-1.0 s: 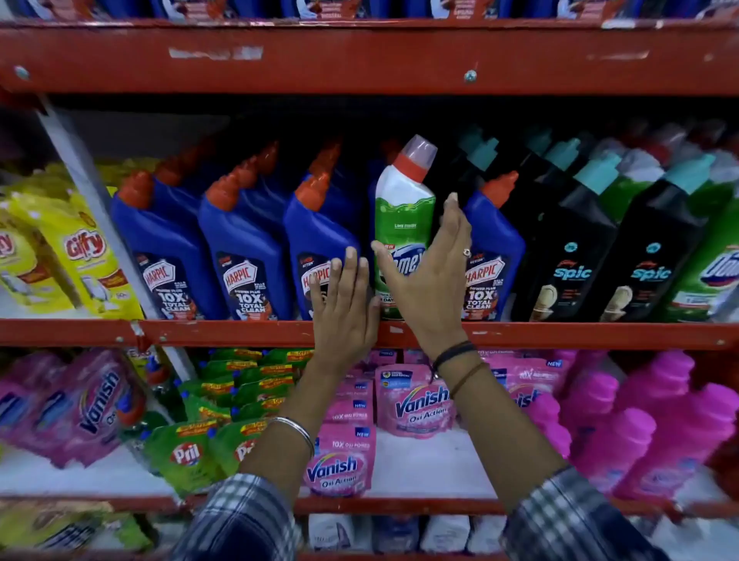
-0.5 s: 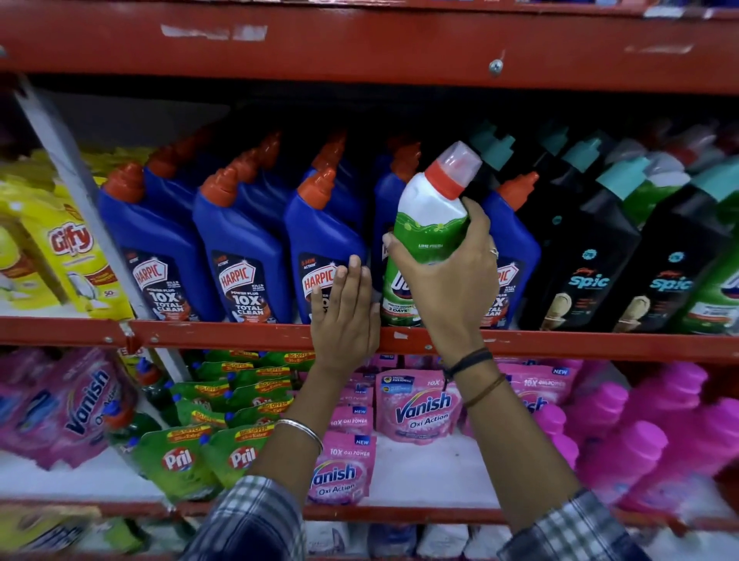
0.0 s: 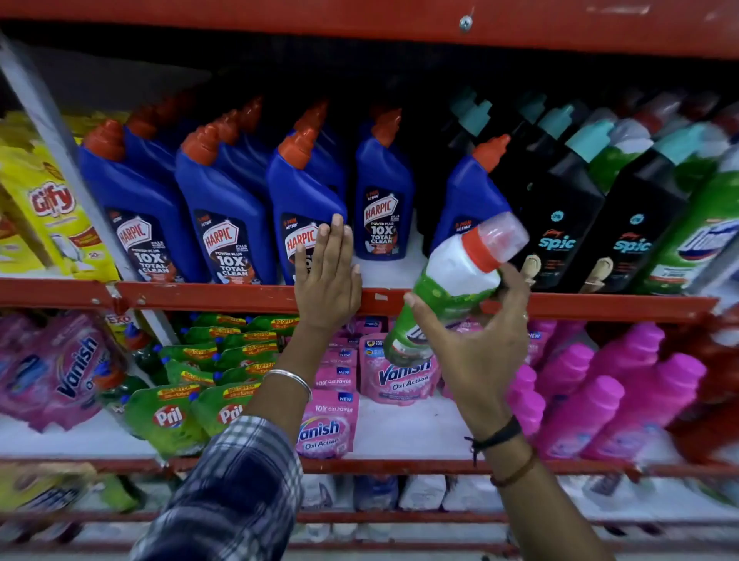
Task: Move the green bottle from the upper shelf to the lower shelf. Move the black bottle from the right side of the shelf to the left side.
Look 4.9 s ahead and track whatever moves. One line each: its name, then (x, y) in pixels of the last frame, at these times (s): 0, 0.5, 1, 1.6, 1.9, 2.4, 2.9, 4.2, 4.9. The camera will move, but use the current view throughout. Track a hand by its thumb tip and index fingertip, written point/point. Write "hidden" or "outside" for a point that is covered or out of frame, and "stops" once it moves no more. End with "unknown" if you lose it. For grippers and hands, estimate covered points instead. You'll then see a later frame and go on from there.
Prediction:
green and white Domex bottle: (450, 291) (427, 390) (425, 399) (423, 405) stops
blue Harpic bottle: (471, 206) (471, 206) (471, 206) (472, 215) (457, 213) (394, 215) stops
black Spic bottle with teal cap: (635, 217) (635, 217) (635, 217) (635, 217) (635, 217) (635, 217) (635, 217) (699, 231) (484, 215)
right hand: (417, 293)/(494, 260) (400, 389)/(447, 364) (399, 404)/(446, 378) (428, 241)/(507, 231) (416, 238)/(495, 221) (356, 241)/(438, 217) (437, 251)/(480, 234) (628, 242)/(737, 240) (444, 227)/(520, 206)

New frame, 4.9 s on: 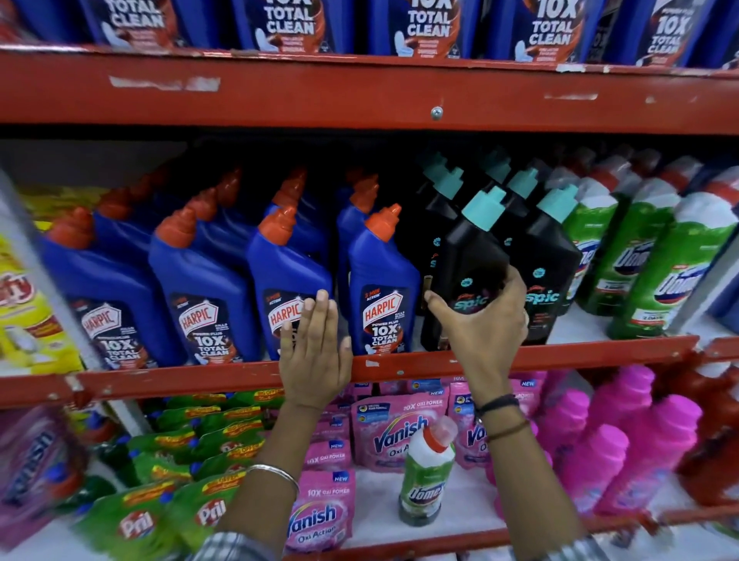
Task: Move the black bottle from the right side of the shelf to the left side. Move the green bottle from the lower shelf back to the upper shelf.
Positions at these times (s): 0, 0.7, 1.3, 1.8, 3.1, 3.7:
green and white Domex bottle: (426, 473) (426, 473) (428, 465) (464, 450) (621, 259) (644, 257)
left hand: (343, 333)/(326, 298) (343, 331)/(325, 296) (340, 330)/(320, 296) (338, 332)/(318, 298) (343, 333)/(322, 298) (384, 228)/(371, 203)
right hand: (430, 289)/(500, 264) (444, 318)/(501, 303) (397, 492)/(441, 470) (431, 467)/(474, 450) (584, 268)/(639, 258) (512, 216)/(529, 197)

